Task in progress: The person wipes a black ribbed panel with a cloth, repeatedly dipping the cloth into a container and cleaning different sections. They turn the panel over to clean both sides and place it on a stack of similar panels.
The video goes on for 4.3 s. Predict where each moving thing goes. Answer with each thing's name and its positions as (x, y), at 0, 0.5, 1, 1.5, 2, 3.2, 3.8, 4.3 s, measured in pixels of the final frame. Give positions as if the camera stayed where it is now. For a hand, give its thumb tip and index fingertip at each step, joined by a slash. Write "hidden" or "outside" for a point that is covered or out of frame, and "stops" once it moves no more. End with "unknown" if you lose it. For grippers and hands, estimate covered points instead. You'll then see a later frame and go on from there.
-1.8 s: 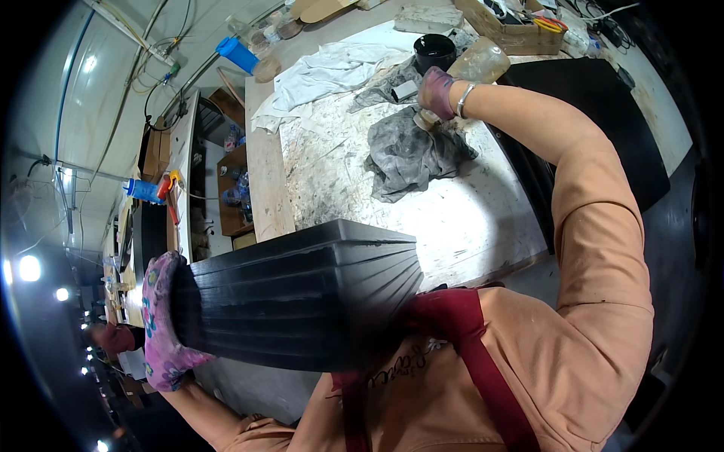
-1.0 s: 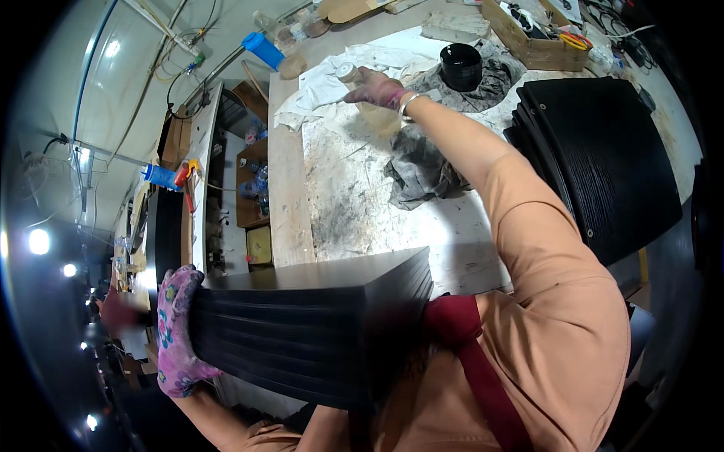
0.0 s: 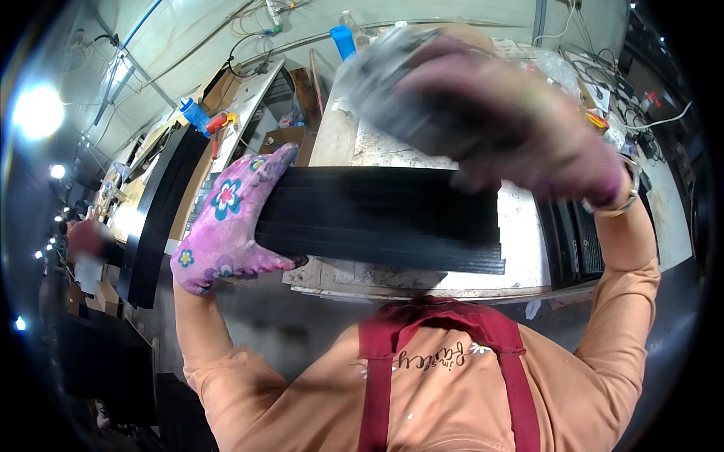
stack of black panels: (379, 220) (380, 231) (383, 185) (388, 179) (385, 185) (381, 181) (389, 184) (382, 183)
grey cleaning rag: (413, 96) (316, 155) (362, 108) (471, 77) (453, 142) (536, 188) (514, 181) (603, 195)
left hand: (296, 261)/(287, 152) (296, 237)/(291, 136) (311, 191)/(305, 104) (308, 196)/(306, 110) (304, 200)/(308, 113) (296, 214)/(301, 121) (298, 225)/(301, 128) (300, 216)/(299, 118)
right hand: (464, 171)/(422, 107) (333, 188)/(312, 176) (378, 136)/(361, 118) (457, 79)/(434, 59) (438, 137)/(427, 125) (528, 170)/(511, 141) (544, 154)/(522, 130) (522, 222)/(533, 119)

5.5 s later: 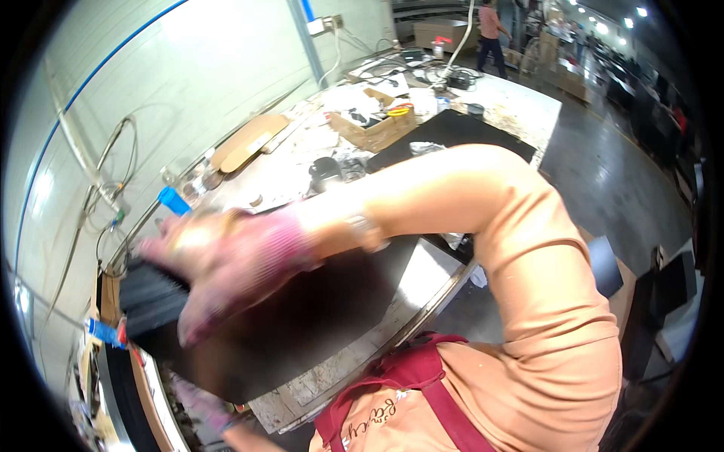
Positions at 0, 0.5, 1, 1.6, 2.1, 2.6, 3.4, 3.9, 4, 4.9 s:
stack of black panels: (283, 311) (271, 339) (257, 330) (271, 330) (274, 323) (277, 322) (280, 343) (279, 335) (279, 336) (284, 340)
grey cleaning rag: (432, 153) (432, 153) (432, 153) (432, 153) (432, 153) (434, 189) (344, 237) (328, 182) (326, 181) (342, 213)
left hand: (223, 354)/(219, 338) (200, 396)/(195, 386) (204, 411)/(185, 396) (189, 426)/(108, 374) (209, 410)/(157, 357) (210, 399)/(155, 348) (190, 425)/(158, 372) (183, 427)/(158, 369) (187, 430)/(159, 372) (185, 425)/(163, 372)
right hand: (199, 334)/(167, 255) (168, 355)/(165, 318) (365, 258)/(360, 221) (358, 258)/(346, 225) (430, 162)/(423, 138) (427, 160)/(424, 150) (342, 239)/(344, 234) (319, 146)/(310, 137) (333, 149)/(324, 140) (300, 214)/(302, 186)

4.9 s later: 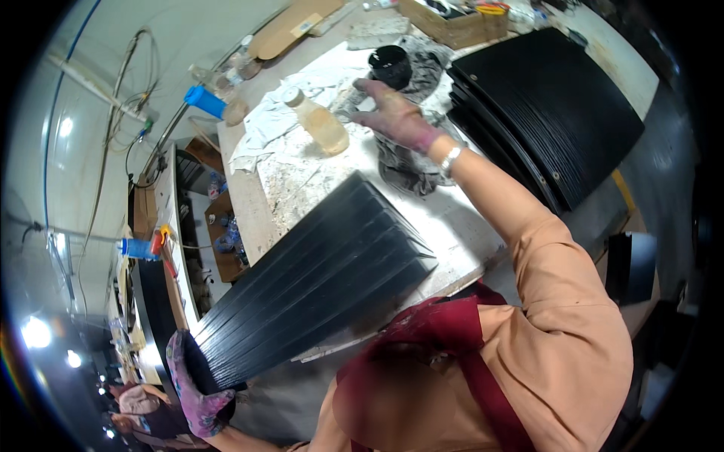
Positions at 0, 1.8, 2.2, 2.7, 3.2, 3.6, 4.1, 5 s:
stack of black panels: (317, 282) (324, 313) (325, 303) (319, 291) (320, 296) (320, 305) (299, 305) (315, 280)
grey cleaning rag: (409, 162) (409, 162) (409, 162) (409, 162) (409, 162) (409, 162) (435, 137) (419, 143)
clear bottle of yellowish liquid: (320, 124) (430, 64) (445, 53) (451, 42) (355, 88) (326, 139) (309, 130) (309, 130)
left hand: (205, 385)/(179, 336) (228, 392)/(169, 342) (232, 395)/(172, 340) (230, 387)/(171, 336) (226, 385)/(171, 341) (224, 385)/(171, 342) (197, 386)/(168, 340) (229, 390)/(174, 332)
right hand: (353, 119)/(358, 81) (420, 108)/(416, 100) (429, 93)/(427, 85) (434, 85)/(424, 85) (317, 84)/(310, 65) (311, 142)/(302, 115) (408, 142)/(404, 125) (459, 109)/(440, 97)

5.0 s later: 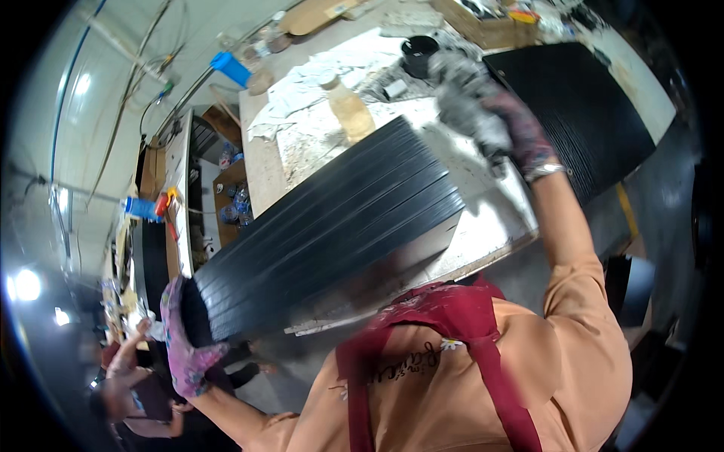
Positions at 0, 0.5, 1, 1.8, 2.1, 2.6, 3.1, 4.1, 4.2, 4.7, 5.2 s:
stack of black panels: (334, 237) (287, 285) (269, 268) (239, 301) (247, 320) (256, 314) (261, 294) (328, 239) (318, 245) (315, 262) (332, 286)
grey cleaning rag: (469, 102) (261, 219) (248, 194) (178, 270) (163, 287) (161, 308) (185, 301) (366, 189) (298, 210) (306, 231) (293, 191)
left hand: (227, 339)/(178, 273) (239, 327)/(187, 270) (223, 291)/(181, 237) (218, 313)/(163, 250) (216, 322)/(155, 268) (239, 325)/(188, 277) (236, 317)/(201, 264) (229, 318)/(230, 287) (229, 316)/(228, 286) (226, 340)/(181, 271) (258, 309)/(211, 237)
right hand: (493, 99)/(476, 86) (348, 221)/(300, 214) (314, 188)/(278, 176) (222, 268)/(202, 261) (199, 291)/(186, 289) (205, 313)/(183, 311) (237, 319)/(215, 314) (387, 209)/(365, 191) (363, 251)/(346, 233) (366, 196)/(331, 145) (281, 277)/(255, 282)

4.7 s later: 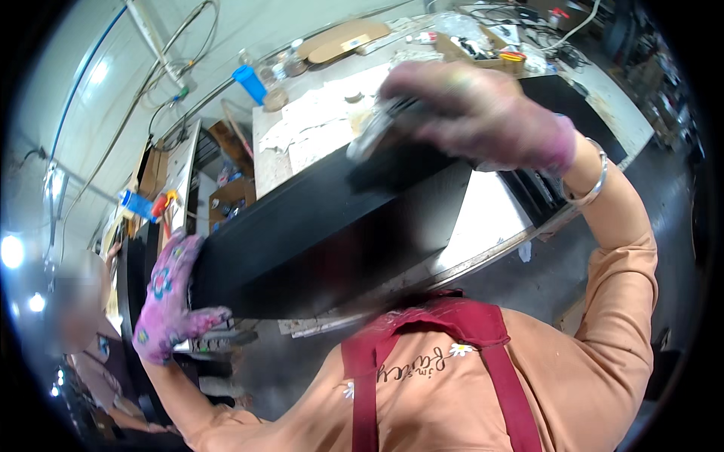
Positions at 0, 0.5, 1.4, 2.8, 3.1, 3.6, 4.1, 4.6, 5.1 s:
stack of black panels: (339, 232) (358, 250) (332, 285) (377, 188) (368, 204) (342, 219) (368, 205) (330, 232) (359, 205)
grey cleaning rag: (390, 127) (360, 126) (336, 161) (446, 138) (415, 162) (405, 123) (459, 158) (467, 153) (467, 153)
left hand: (237, 309)/(200, 231) (281, 271)/(247, 193) (311, 323)/(268, 230) (334, 250)/(294, 157) (324, 259)/(275, 170) (304, 265)/(246, 189) (328, 260)/(266, 175) (210, 300)/(210, 290) (297, 268)/(285, 252)
right hand: (417, 128)/(394, 98) (334, 203)/(305, 212) (345, 269)/(324, 270) (459, 154)/(453, 131) (431, 174)/(427, 156) (422, 165)/(427, 133) (458, 163)/(462, 133) (436, 223)/(431, 148) (469, 188)/(473, 141)

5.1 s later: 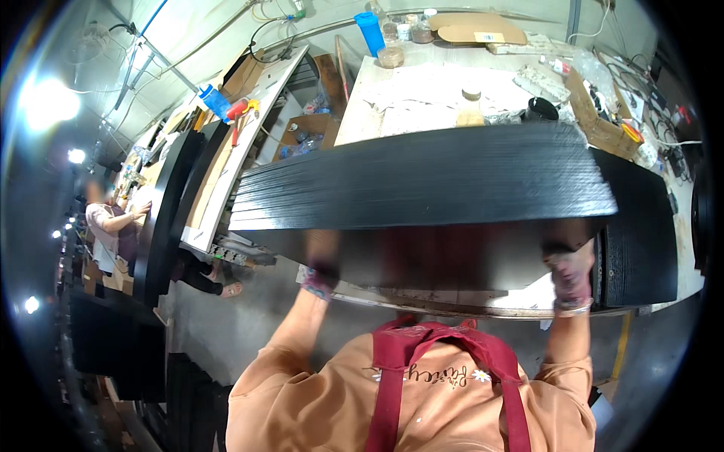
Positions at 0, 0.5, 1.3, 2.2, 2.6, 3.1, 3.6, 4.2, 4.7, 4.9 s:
stack of black panels: (430, 203) (327, 196) (335, 208) (417, 214) (418, 202) (426, 242) (416, 241) (359, 219) (353, 221) (391, 211)
grey cleaning rag: (551, 208) (551, 208) (551, 208) (551, 208) (593, 133) (224, 191) (219, 178) (207, 175) (270, 169) (293, 160)
left hand: (342, 229)/(337, 209) (202, 181)/(217, 129) (227, 232)/(241, 208) (236, 232)/(255, 201) (249, 230)/(263, 192) (301, 211)/(284, 178) (295, 203)/(289, 169) (284, 219)/(284, 157) (285, 239)/(273, 168) (306, 218)/(294, 169)
right hand: (538, 249)/(564, 203) (358, 187)/(347, 38) (504, 220)/(499, 172) (550, 190)/(563, 171) (611, 148)/(612, 130) (310, 218)/(272, 194) (300, 192)/(289, 176) (331, 171)/(296, 157) (436, 181)/(391, 139) (431, 193)/(415, 154)

